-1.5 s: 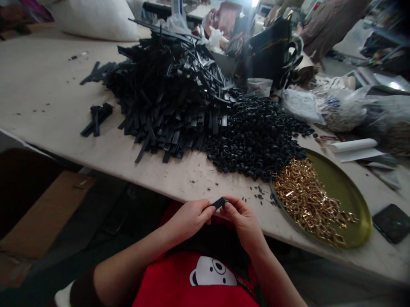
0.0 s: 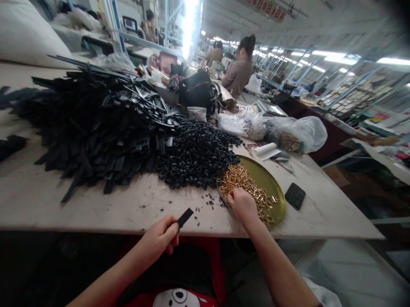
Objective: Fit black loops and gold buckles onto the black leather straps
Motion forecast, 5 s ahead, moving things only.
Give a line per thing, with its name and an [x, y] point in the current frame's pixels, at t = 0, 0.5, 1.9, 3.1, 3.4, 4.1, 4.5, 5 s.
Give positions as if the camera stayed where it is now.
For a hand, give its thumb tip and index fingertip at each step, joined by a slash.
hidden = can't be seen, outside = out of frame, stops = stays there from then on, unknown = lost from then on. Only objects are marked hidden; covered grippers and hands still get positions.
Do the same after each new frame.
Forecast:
black leather strap: [183, 219] [178, 221] [174, 236] [166, 235] [174, 218] [175, 217] [173, 233] [171, 237]
gold buckle: hidden hidden [181, 225] [167, 232] [168, 233] [171, 233] [172, 234] hidden
small black loop: hidden hidden hidden hidden [199, 186] [182, 214] [179, 228] [178, 236]
left hand: [180, 224]/[179, 233] [183, 227]/[183, 230] [174, 244]/[178, 244] [174, 237]/[170, 237] [173, 220]/[176, 223] [177, 220]/[179, 227] [174, 236]/[182, 224] [176, 235]/[174, 223]
right hand: [230, 195]/[229, 198] [182, 228]/[180, 228] [179, 232]/[178, 225] [176, 230]/[176, 239] [200, 188]/[199, 187] [184, 212]/[188, 211] [180, 228]/[182, 222] [179, 230]/[174, 232]

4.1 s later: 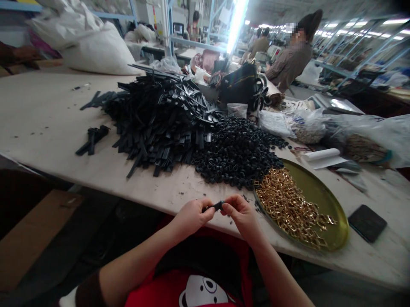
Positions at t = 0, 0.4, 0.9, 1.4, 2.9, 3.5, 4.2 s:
black leather strap: [213, 207] [211, 221] [208, 224] [210, 220] [208, 239] [206, 230] [211, 235]
small black loop: [219, 206] [217, 218] [215, 225] [216, 220] [211, 240] hidden hidden
left hand: [214, 210]/[215, 217] [212, 224]/[219, 215] [213, 223]/[210, 212] [216, 224]/[215, 223] [210, 246]/[212, 237] [204, 235]/[200, 245] [210, 240]/[205, 251]
right hand: [222, 205]/[225, 205] [219, 218]/[219, 213] [217, 220]/[210, 221] [218, 213]/[223, 221] [212, 234]/[215, 236] [213, 230]/[212, 231] [217, 234]/[214, 237]

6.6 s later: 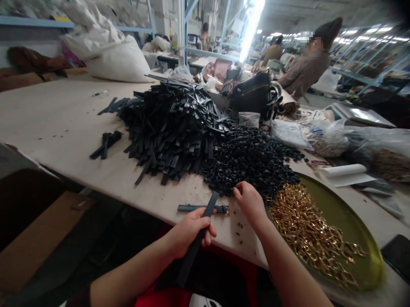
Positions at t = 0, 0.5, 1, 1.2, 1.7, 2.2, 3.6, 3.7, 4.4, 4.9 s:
black leather strap: [198, 238] [219, 205] [221, 221] [223, 227] [222, 229] [227, 214] [227, 233] [226, 233] [223, 220] [221, 218]
gold buckle: hidden hidden hidden hidden hidden [280, 217] [234, 228] [232, 226] [243, 209] [243, 209]
small black loop: [234, 189] [237, 196] [231, 214] [230, 222] [228, 226] hidden hidden hidden hidden hidden
left hand: [212, 221]/[216, 213] [215, 213]/[219, 218] [217, 228]/[220, 237] [219, 235]/[221, 244] [219, 234]/[216, 245] [229, 221]/[228, 225] [226, 239]/[225, 245] [227, 237]/[226, 242] [221, 224]/[221, 227] [223, 224]/[222, 224]
right hand: [236, 188]/[237, 189] [235, 198]/[237, 199] [234, 218]/[231, 215] [237, 220]/[235, 222] [233, 227]/[232, 219] [276, 219]/[277, 218] [238, 229]/[233, 220] [234, 230]/[229, 223] [251, 219]/[249, 212] [242, 209]/[243, 211]

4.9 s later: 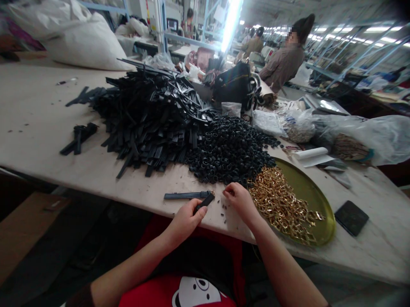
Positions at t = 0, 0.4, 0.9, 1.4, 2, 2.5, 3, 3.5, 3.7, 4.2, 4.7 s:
black leather strap: [205, 202] [205, 196] [208, 208] [208, 222] [210, 216] [208, 219] [208, 220] [208, 220] [210, 221] [209, 203] [210, 199]
gold buckle: [225, 193] [212, 199] [213, 218] [205, 220] [208, 220] [198, 225] [201, 228] [201, 219] [202, 225] hidden hidden
small black loop: hidden hidden hidden hidden hidden hidden hidden hidden hidden [230, 175] [219, 197]
left hand: [207, 207]/[207, 208] [211, 201]/[210, 207] [208, 216]/[210, 221] [205, 230]/[205, 232] [208, 220]/[204, 228] [205, 229]/[202, 233] [204, 229]/[200, 235] [203, 223]/[200, 232] [206, 227]/[199, 236] [209, 206]/[208, 210] [210, 201]/[208, 206]
right hand: [224, 193]/[226, 194] [214, 200]/[212, 202] [215, 221]/[214, 211] [206, 224]/[206, 222] [211, 215]/[211, 218] [205, 225]/[204, 229] [207, 223]/[206, 226] [208, 221]/[208, 226] [204, 223]/[207, 225] [231, 178]/[230, 177] [223, 192]/[221, 198]

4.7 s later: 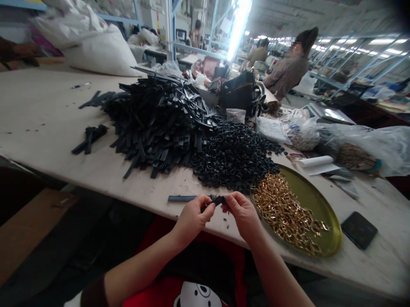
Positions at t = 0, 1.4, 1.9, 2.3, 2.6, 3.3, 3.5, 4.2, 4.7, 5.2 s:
black leather strap: [213, 202] [210, 226] [206, 243] [209, 259] [207, 241] [186, 205] [187, 204] [200, 206] stops
black leather strap: hidden hidden hidden hidden hidden hidden [181, 162] [195, 232] [194, 221] [198, 208]
small black loop: [222, 200] [214, 229] [210, 241] hidden hidden hidden hidden hidden hidden hidden
left hand: [214, 204]/[211, 209] [214, 228]/[208, 229] [209, 249]/[211, 243] [210, 264]/[214, 252] [207, 244]/[206, 252] [175, 163]/[173, 162] [173, 174]/[173, 176] [202, 206]/[202, 208] [200, 200]/[201, 202] [192, 198]/[191, 194]
right hand: [226, 196]/[225, 202] [216, 225]/[214, 230] [215, 238]/[214, 236] [214, 256]/[212, 258] [213, 238]/[209, 238] [204, 205]/[207, 195] [207, 205]/[207, 197] [208, 218]/[206, 225] [229, 188]/[229, 183] [231, 189]/[230, 189]

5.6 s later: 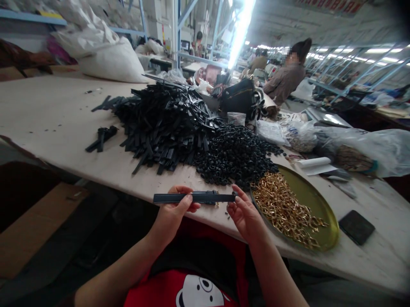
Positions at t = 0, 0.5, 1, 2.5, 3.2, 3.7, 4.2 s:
black leather strap: [194, 198] [196, 254] [218, 203] [224, 214] [224, 204] [223, 200] [218, 204]
gold buckle: hidden hidden hidden hidden [267, 190] [232, 206] [224, 212]
small black loop: [234, 196] [223, 207] [222, 200] [225, 212] hidden hidden hidden
left hand: [192, 194]/[188, 192] [215, 220]/[220, 221] [217, 206]/[217, 218] [225, 219]/[224, 221] [223, 208]/[220, 215] [228, 206]/[224, 211] [215, 209]/[217, 217]
right hand: [236, 198]/[235, 189] [225, 210]/[223, 200] [228, 199]/[226, 196] [228, 212]/[225, 207] [268, 192]/[268, 195] [235, 209]/[233, 208] [227, 212]/[224, 205]

